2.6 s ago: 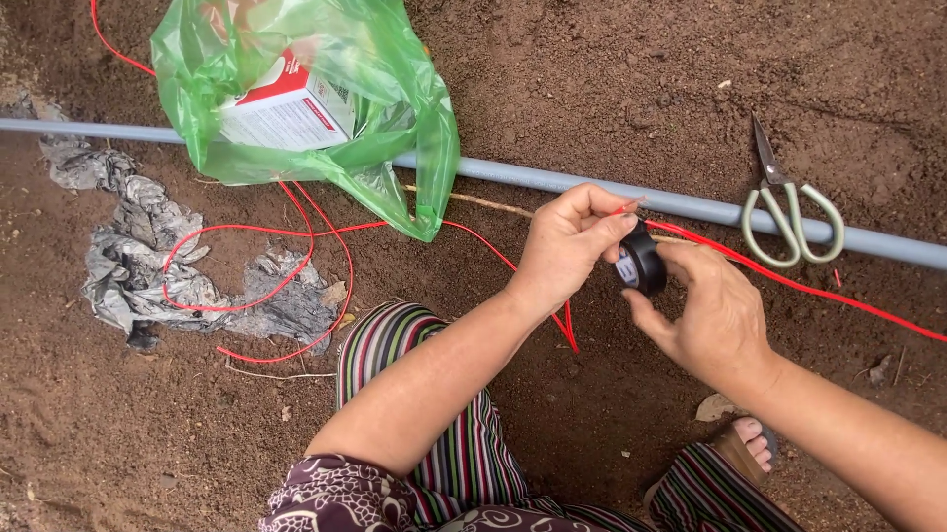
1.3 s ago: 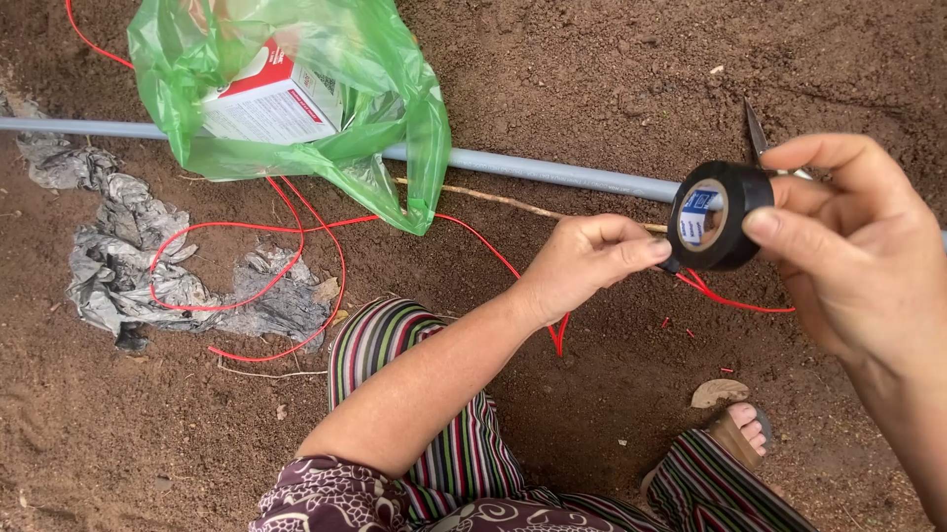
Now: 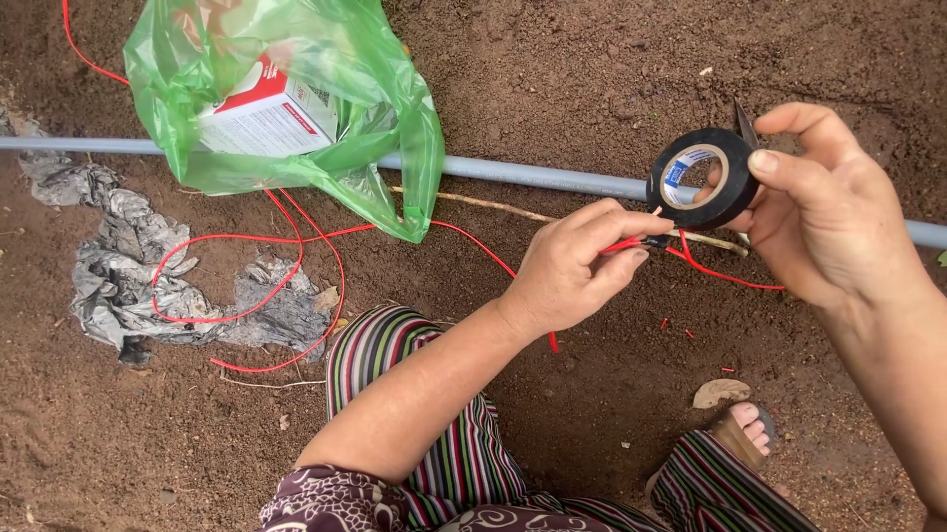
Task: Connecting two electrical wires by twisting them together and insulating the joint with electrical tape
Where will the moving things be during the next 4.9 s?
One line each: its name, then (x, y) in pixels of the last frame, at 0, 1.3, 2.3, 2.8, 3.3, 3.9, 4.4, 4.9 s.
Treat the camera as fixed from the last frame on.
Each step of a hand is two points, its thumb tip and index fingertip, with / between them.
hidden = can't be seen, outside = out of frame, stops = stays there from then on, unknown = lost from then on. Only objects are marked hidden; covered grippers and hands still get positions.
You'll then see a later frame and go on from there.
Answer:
black electrical tape roll: (703, 179) hidden (636, 286) (635, 251) (667, 274) (700, 237) (705, 212) (700, 195)
long red wire: (725, 276) (856, 305) (889, 305) (808, 267) (811, 299) (736, 281) (722, 281) (727, 287)
left hand: (633, 257)/(660, 227) (629, 242)/(626, 163) (639, 267)/(644, 263) (617, 217)/(623, 224) (624, 234)/(632, 220) (626, 252)/(625, 237) (640, 248)/(636, 244) (636, 248)/(634, 246)
right hand: (762, 161)/(774, 123) (674, 255)/(665, 230) (686, 266)/(672, 249) (618, 292)/(663, 250) (654, 265)/(678, 239) (721, 217)/(718, 163) (728, 182)/(727, 162) (724, 169)/(719, 156)

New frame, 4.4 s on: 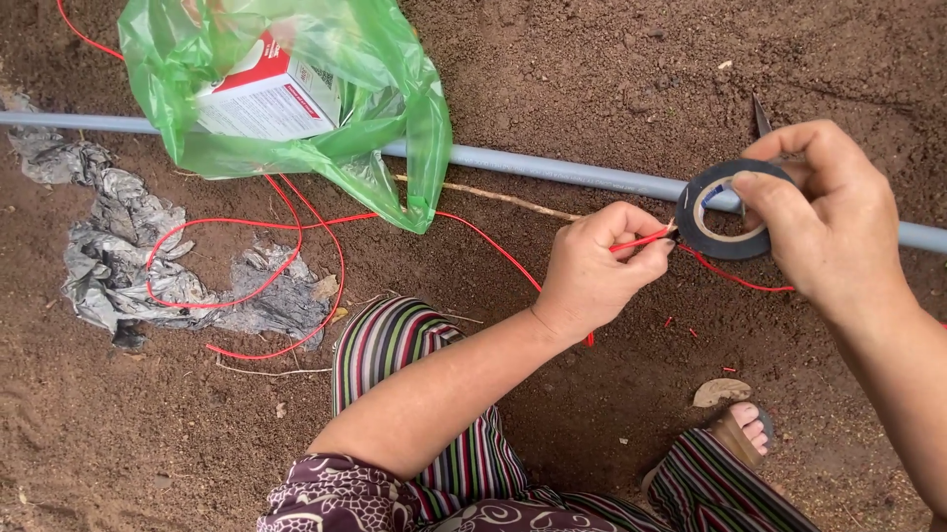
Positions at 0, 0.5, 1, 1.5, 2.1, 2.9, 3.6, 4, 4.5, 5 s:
black electrical tape roll: (731, 210) (724, 192) (727, 189) (711, 185) (682, 208) (669, 211) (671, 233) (673, 247) (673, 233) (674, 226)
scissors with pale green handles: (761, 118) (761, 118) (761, 118) (761, 118) (761, 118) (828, 289) (730, 357) (716, 352) (721, 355) (724, 359)
thin looped red wire: (300, 228) (305, 226) (303, 232) (306, 228) (331, 237) (322, 226) (333, 227) (330, 226) (340, 223) (355, 228)
long red wire: (747, 284) (751, 290) (748, 275) (751, 292) (798, 322) (738, 313) (785, 313) (774, 315) (773, 310) (789, 297)
left hand: (660, 246)/(657, 243) (656, 246)/(654, 244) (644, 229)/(642, 222) (658, 243)/(654, 242) (640, 247)/(645, 240) (621, 251)/(625, 247) (633, 275)/(636, 267) (632, 281)/(628, 273) (637, 278)/(626, 273) (641, 278)/(627, 277)
right hand: (757, 179)/(757, 158) (751, 165)/(746, 151) (759, 160)/(752, 145) (736, 157)/(728, 144) (758, 138)/(757, 131) (813, 374)/(783, 275) (720, 405)/(690, 349) (720, 376)/(687, 340) (718, 405)/(692, 336) (725, 403)/(699, 333)

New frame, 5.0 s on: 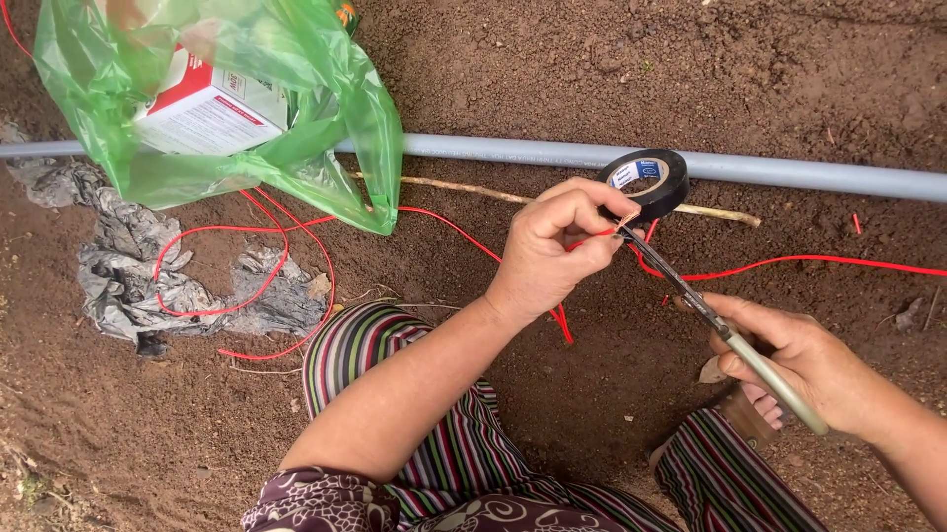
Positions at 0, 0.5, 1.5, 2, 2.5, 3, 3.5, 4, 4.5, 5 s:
black electrical tape roll: (644, 185) (617, 170) stops
scissors with pale green handles: (721, 328) (769, 283) (826, 135) stops
thin looped red wire: (284, 231) (282, 242) (261, 246) (255, 255) (249, 268) (254, 265) stops
long red wire: (784, 259) (859, 269) (900, 298) (939, 308) (924, 304) (921, 322) (925, 326) outside outside outside
left hand: (614, 247)/(594, 249) (624, 205)/(613, 212) (633, 249)/(637, 238) (621, 236)/(630, 219) (629, 227)/(639, 212) (650, 251)/(657, 252) (652, 270)/(663, 264) (665, 272)/(661, 271) (671, 270)/(662, 268) (669, 293)/(660, 289)
right hand: (734, 368)/(704, 292) (762, 298)/(745, 248) (652, 261)/(658, 241) (689, 243)/(735, 166) (692, 246)/(688, 230) (684, 266)/(681, 257) (683, 269)/(681, 261) (683, 247)/(678, 238) (686, 264)/(657, 248) (686, 277)/(675, 266)

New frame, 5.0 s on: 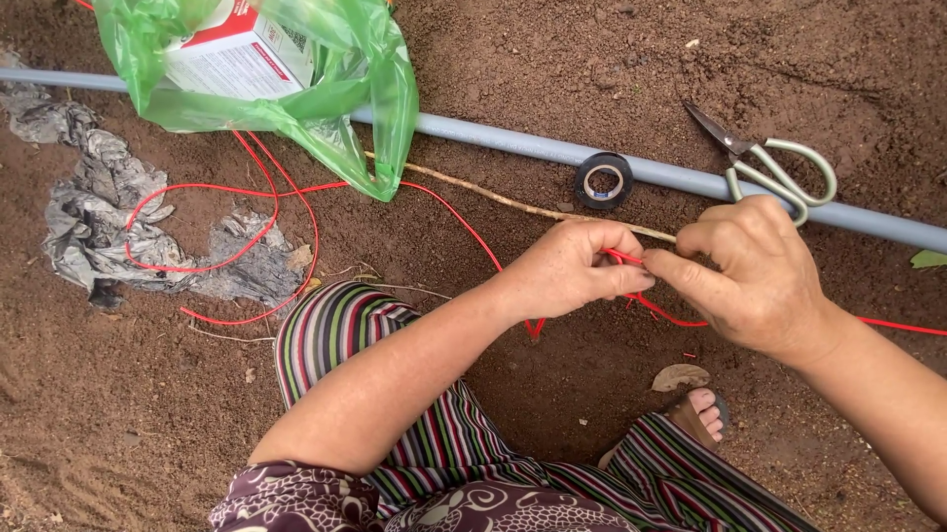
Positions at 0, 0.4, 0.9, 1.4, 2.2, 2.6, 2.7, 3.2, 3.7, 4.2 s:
thin looped red wire: (277, 195) (284, 194) (284, 191) (280, 191) (240, 222) (216, 242) (217, 239) (221, 240) (216, 243) (228, 237)
long red wire: (870, 321) (844, 315) (844, 310) (875, 312) outside outside outside outside (931, 397) (809, 340)
left hand: (642, 284)/(635, 279) (640, 277)/(633, 274) (630, 256)/(627, 254) (645, 262)/(636, 262) (630, 261)/(633, 256) (629, 263)/(627, 259) (626, 261)/(626, 257) (637, 295)/(632, 299) (623, 267)/(632, 273) (621, 283)/(615, 282)
right hand: (659, 267)/(652, 255) (662, 256)/(664, 252) (644, 266)/(647, 222) (680, 241)/(673, 261) (646, 268)/(645, 248) (656, 252)/(660, 254) (660, 248)/(664, 254) (659, 269)/(657, 287) (650, 277)/(643, 267) (655, 268)/(651, 278)

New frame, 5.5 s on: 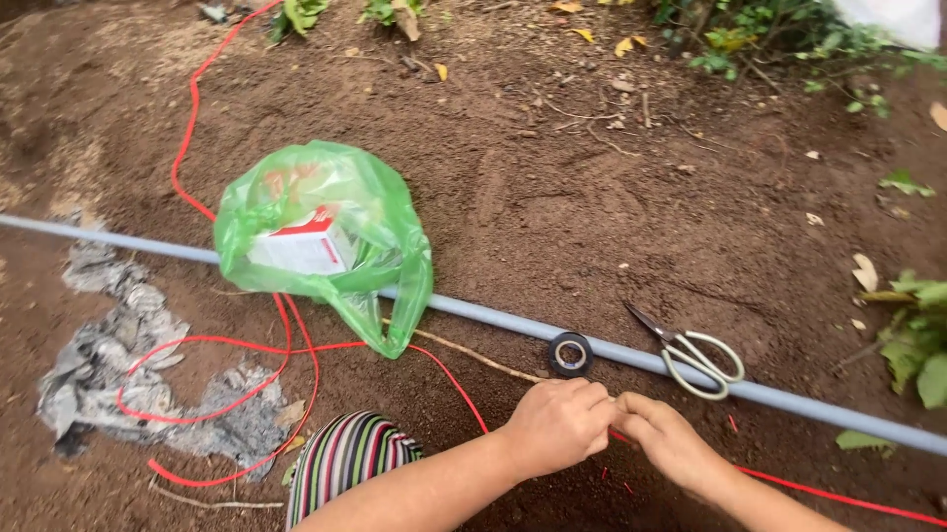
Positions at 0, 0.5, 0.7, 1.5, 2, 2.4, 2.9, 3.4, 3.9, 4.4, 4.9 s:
thin looped red wire: (290, 350) (339, 362) (342, 358) (325, 356) (327, 342) (350, 323) (368, 316) stops
long red wire: (792, 485) (860, 485) (857, 493) (822, 484) (803, 465) (759, 431) (764, 426) (749, 422) (746, 421) (765, 426) (775, 427)
left hand: (604, 420)/(600, 415) (613, 425)/(617, 426) (614, 424)/(621, 428) (603, 409)/(601, 411) (599, 390)/(599, 390) (600, 379)/(602, 381) (597, 389)/(602, 386) (596, 391)/(601, 386) (600, 394)/(604, 389) (607, 392)/(608, 390) (603, 400)/(607, 400)
right hand: (623, 423)/(620, 432) (643, 438)/(642, 424) (652, 435)/(648, 416) (618, 405)/(614, 419) (618, 383)/(624, 388) (618, 378)/(625, 387) (623, 381)/(619, 374) (617, 379)/(622, 380) (611, 385)/(619, 383) (637, 378)/(632, 369) (618, 391)/(619, 384)

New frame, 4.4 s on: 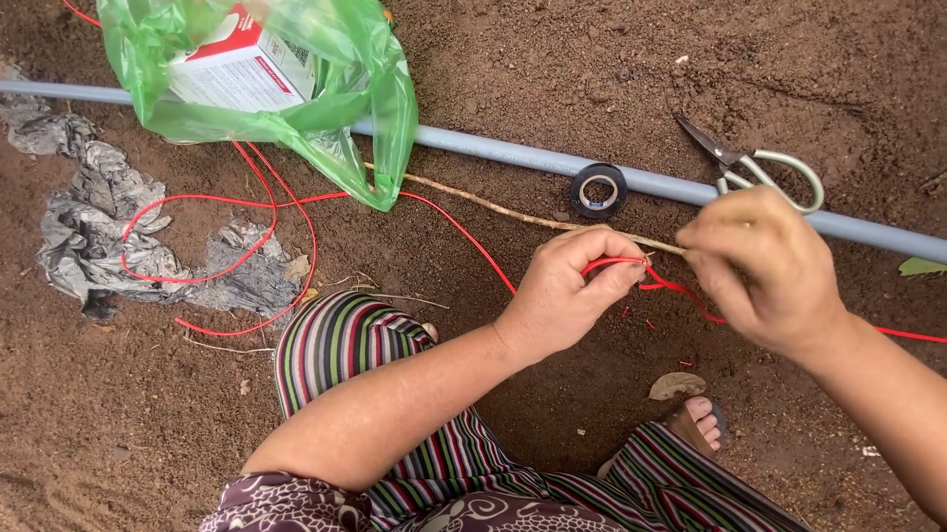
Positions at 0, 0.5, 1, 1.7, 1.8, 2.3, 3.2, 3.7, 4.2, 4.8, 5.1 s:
thin looped red wire: (274, 205) (279, 208) (285, 212) (285, 208) (288, 210) (286, 209) (325, 217) (359, 238) (343, 242) (296, 222) (276, 213)
long red wire: (888, 332) (908, 336) (859, 327) (826, 310) (842, 316) (905, 333) outside outside outside (841, 338) (767, 311)
left hand: (637, 274)/(639, 271) (632, 283)/(636, 284) (628, 279)/(628, 276) (609, 254)/(613, 252) (616, 256)/(617, 250) (623, 271)/(628, 272) (655, 286)/(660, 280) (643, 285)/(647, 278) (612, 281)/(628, 269) (606, 285)/(607, 279) (585, 274)/(592, 263)
right hand: (684, 250)/(679, 239) (655, 272)/(656, 264) (653, 253)/(653, 251) (649, 265)/(640, 257) (662, 256)/(652, 235) (652, 271)/(642, 261) (667, 276)/(688, 274) (681, 279)/(697, 271) (674, 288)/(684, 274) (624, 281)/(623, 272) (620, 290)/(617, 237)

